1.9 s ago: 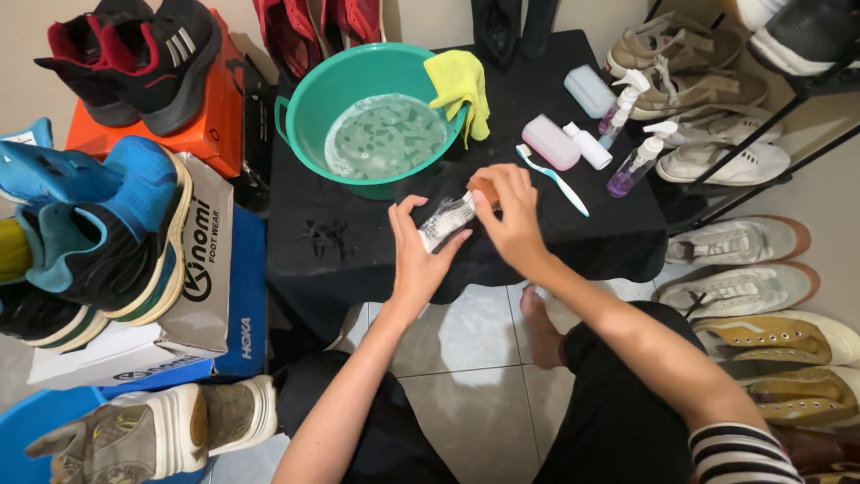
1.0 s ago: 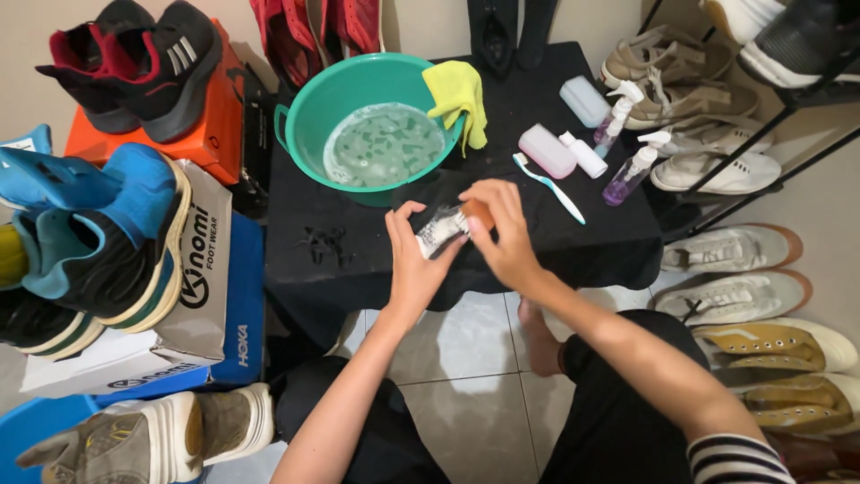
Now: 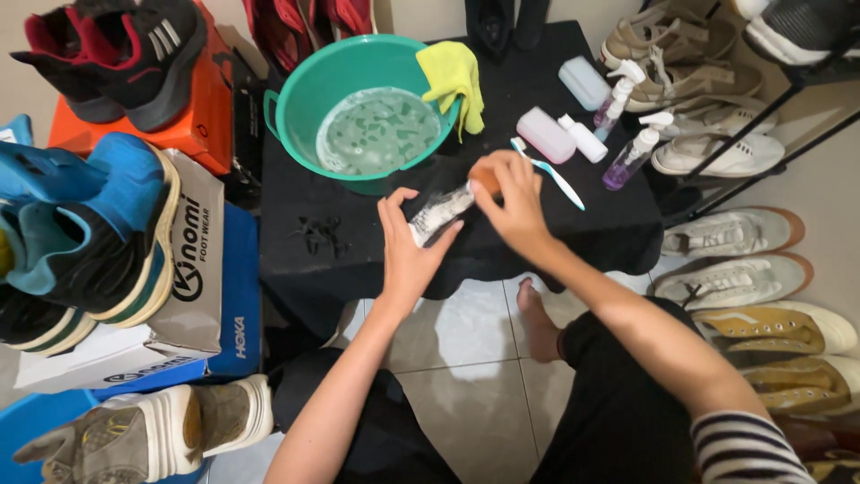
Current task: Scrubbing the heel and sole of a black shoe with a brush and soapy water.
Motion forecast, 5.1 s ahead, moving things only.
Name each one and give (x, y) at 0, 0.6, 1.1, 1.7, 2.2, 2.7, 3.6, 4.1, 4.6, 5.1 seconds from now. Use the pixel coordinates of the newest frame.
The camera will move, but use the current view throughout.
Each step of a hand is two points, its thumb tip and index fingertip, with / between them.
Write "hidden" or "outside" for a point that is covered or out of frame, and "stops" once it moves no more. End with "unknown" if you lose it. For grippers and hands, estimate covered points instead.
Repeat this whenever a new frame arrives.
wooden scrub brush: (485, 179) (480, 189) (488, 173) (486, 180) (496, 175) (485, 190) (496, 178) (523, 163) (506, 169) (516, 167)
left hand: (462, 226)/(415, 195) (461, 227)/(415, 193) (458, 226)/(411, 195) (455, 227)/(409, 195) (457, 226)/(410, 196) (457, 226)/(410, 194) (449, 221)/(400, 195) (448, 222)/(398, 192) (450, 229)/(403, 198) (443, 225)/(394, 196)
right hand: (471, 185)/(474, 171) (466, 192)/(464, 178) (475, 179)/(482, 162) (468, 187)/(483, 171) (480, 183)/(493, 169) (465, 199)/(478, 182) (480, 184)/(494, 170) (514, 160)/(523, 154) (495, 171)/(502, 160) (507, 162)/(513, 157)

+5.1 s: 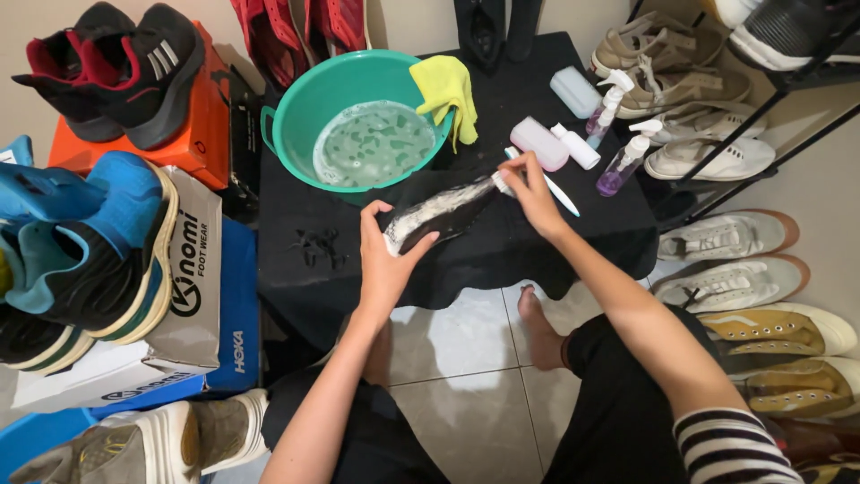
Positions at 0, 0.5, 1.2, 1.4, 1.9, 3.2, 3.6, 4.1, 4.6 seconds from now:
black shoe with soapy sole: (438, 210) (430, 212) (419, 240) (436, 232) (446, 218) (439, 222) (429, 209) (442, 222) (441, 217)
wooden scrub brush: (509, 177) (476, 196) (445, 234) (466, 213) (504, 180) (529, 171) (522, 165) (516, 170) (519, 161)
left hand: (438, 236)/(389, 209) (434, 237)/(384, 212) (444, 252)/(414, 216) (452, 248)/(408, 216) (448, 250)/(402, 219) (425, 259)/(380, 227) (405, 253)/(357, 230) (420, 259)/(377, 233) (422, 238)/(382, 228)
right hand: (501, 172)/(506, 168) (460, 199)/(469, 185) (423, 245)/(426, 216) (452, 217)/(457, 199) (490, 177)/(499, 171) (544, 133)/(532, 143) (533, 135)/(517, 137) (510, 147)/(508, 158) (530, 136)/(518, 142)

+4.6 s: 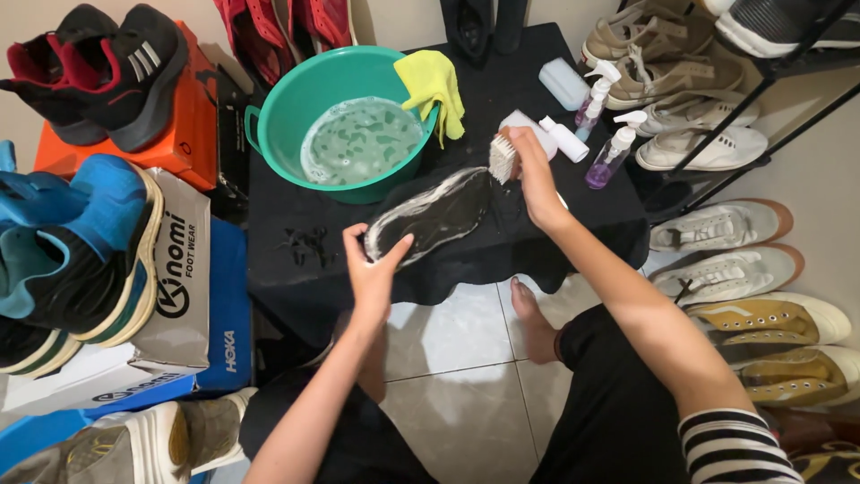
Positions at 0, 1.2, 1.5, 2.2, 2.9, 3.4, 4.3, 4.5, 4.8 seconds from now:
black shoe with soapy sole: (427, 215) (460, 197) (462, 193) (458, 193) (452, 188) (435, 199) (433, 211) stops
wooden scrub brush: (504, 157) (393, 247) (391, 235) (397, 239) (406, 234) (404, 247) (521, 197) stops
left hand: (409, 237)/(368, 227) (378, 217)/(393, 205) (375, 219)/(391, 206) (366, 222)/(387, 209) (368, 216)/(384, 208) (367, 217)/(381, 211) (377, 215)/(386, 208) stops
right hand: (515, 132)/(503, 138) (382, 270)/(387, 226) (385, 260)/(385, 222) (393, 262)/(392, 225) (408, 237)/(405, 209) (405, 265)/(398, 224) (516, 205)/(533, 189) (515, 210)/(531, 196) (529, 180)/(542, 171)

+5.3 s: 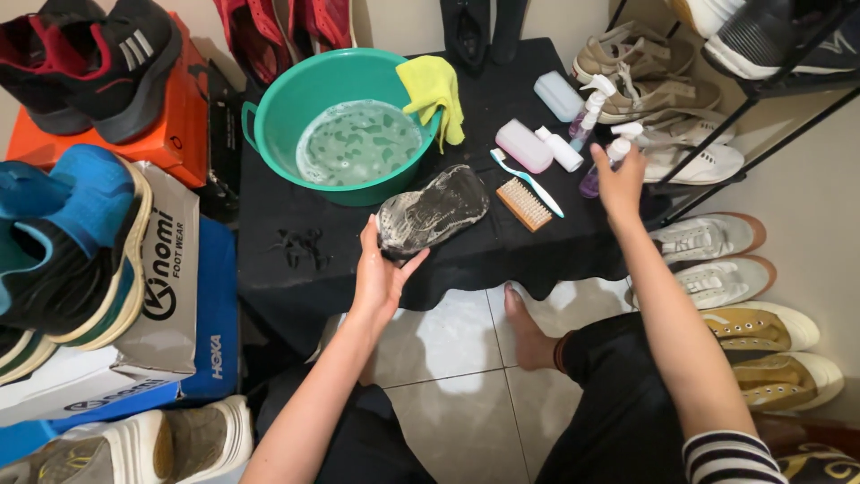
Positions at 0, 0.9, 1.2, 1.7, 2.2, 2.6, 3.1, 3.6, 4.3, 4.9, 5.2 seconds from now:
wooden scrub brush: (524, 204) (524, 204) (524, 204) (524, 204) (524, 204) (524, 204) (524, 204) (524, 204) (524, 204) (511, 204) (484, 152)
spray bottle with dark purple liquid: (606, 164) (461, 210) (448, 215) (474, 192) (483, 193) (510, 192) (601, 165) (606, 174) (593, 180) stops
right hand: (593, 145)/(617, 147) (446, 214)/(413, 196) (440, 219)/(404, 208) (464, 199)/(431, 174) (472, 200)/(444, 175) (491, 193)/(478, 155) (590, 143)/(603, 135) (590, 163)/(611, 139) (623, 142)/(660, 114) (514, 227)/(541, 201) (482, 162)/(506, 135)

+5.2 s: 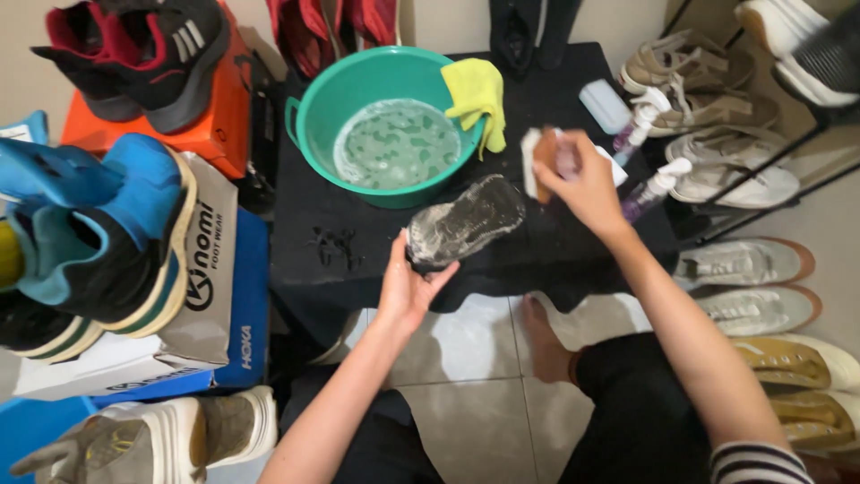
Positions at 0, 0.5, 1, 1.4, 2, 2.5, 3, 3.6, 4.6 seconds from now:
black shoe with soapy sole: (465, 222) (454, 233) (449, 235) (458, 227) (456, 227) (453, 229) (432, 235) (447, 238) (474, 217)
wooden scrub brush: (540, 164) (395, 132) (401, 145) (370, 84) (382, 116) (411, 107) (452, 235) (471, 212) (428, 261)
left hand: (403, 223)/(424, 228) (396, 235)/(422, 240) (394, 235)/(419, 241) (394, 234)/(418, 238) (390, 234)/(418, 238) (395, 225)/(419, 229) (393, 227)/(417, 232) (402, 233)/(416, 234) (396, 241)/(410, 242)
right hand: (530, 170)/(556, 143) (401, 149)/(405, 129) (413, 159)/(418, 141) (383, 109)/(380, 75) (401, 143)/(382, 103) (411, 125)/(426, 81) (464, 239)/(444, 212) (461, 220)/(465, 196) (419, 277)/(412, 250)

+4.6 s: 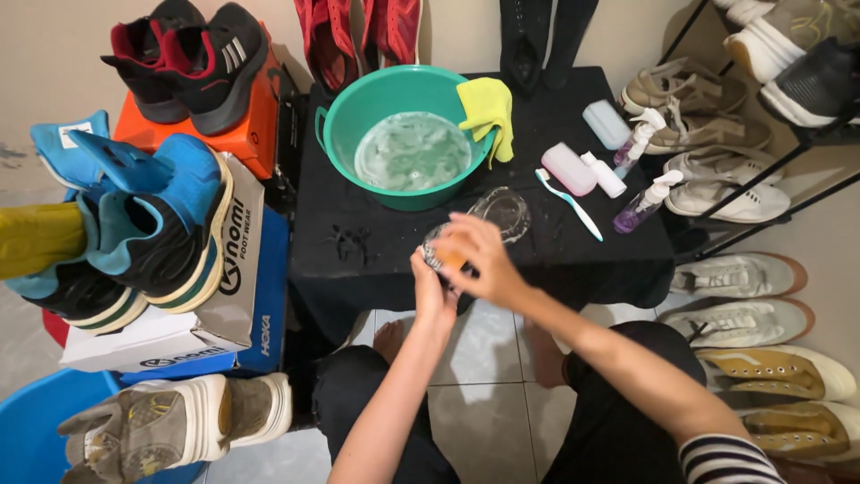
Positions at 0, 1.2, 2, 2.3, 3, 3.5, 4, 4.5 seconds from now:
black shoe with soapy sole: (490, 222) (493, 216) (491, 222) (471, 246) (468, 239) (465, 247) (459, 255) (496, 229)
wooden scrub brush: (450, 254) (457, 251) (475, 259) (494, 227) (486, 254) (491, 229) (472, 229) (457, 260)
left hand: (417, 240)/(428, 243) (426, 245)/(444, 250) (431, 246)/(448, 254) (427, 250)/(444, 257) (424, 249)/(440, 254) (421, 249)/(441, 255) (423, 251)/(442, 259) (422, 254)/(442, 264)
right hand: (438, 273)/(433, 247) (441, 270)/(439, 243) (458, 274)/(454, 249) (480, 240)/(484, 217) (466, 268)/(471, 239) (481, 242)/(489, 217) (460, 240)/(464, 218) (442, 273)/(445, 251)

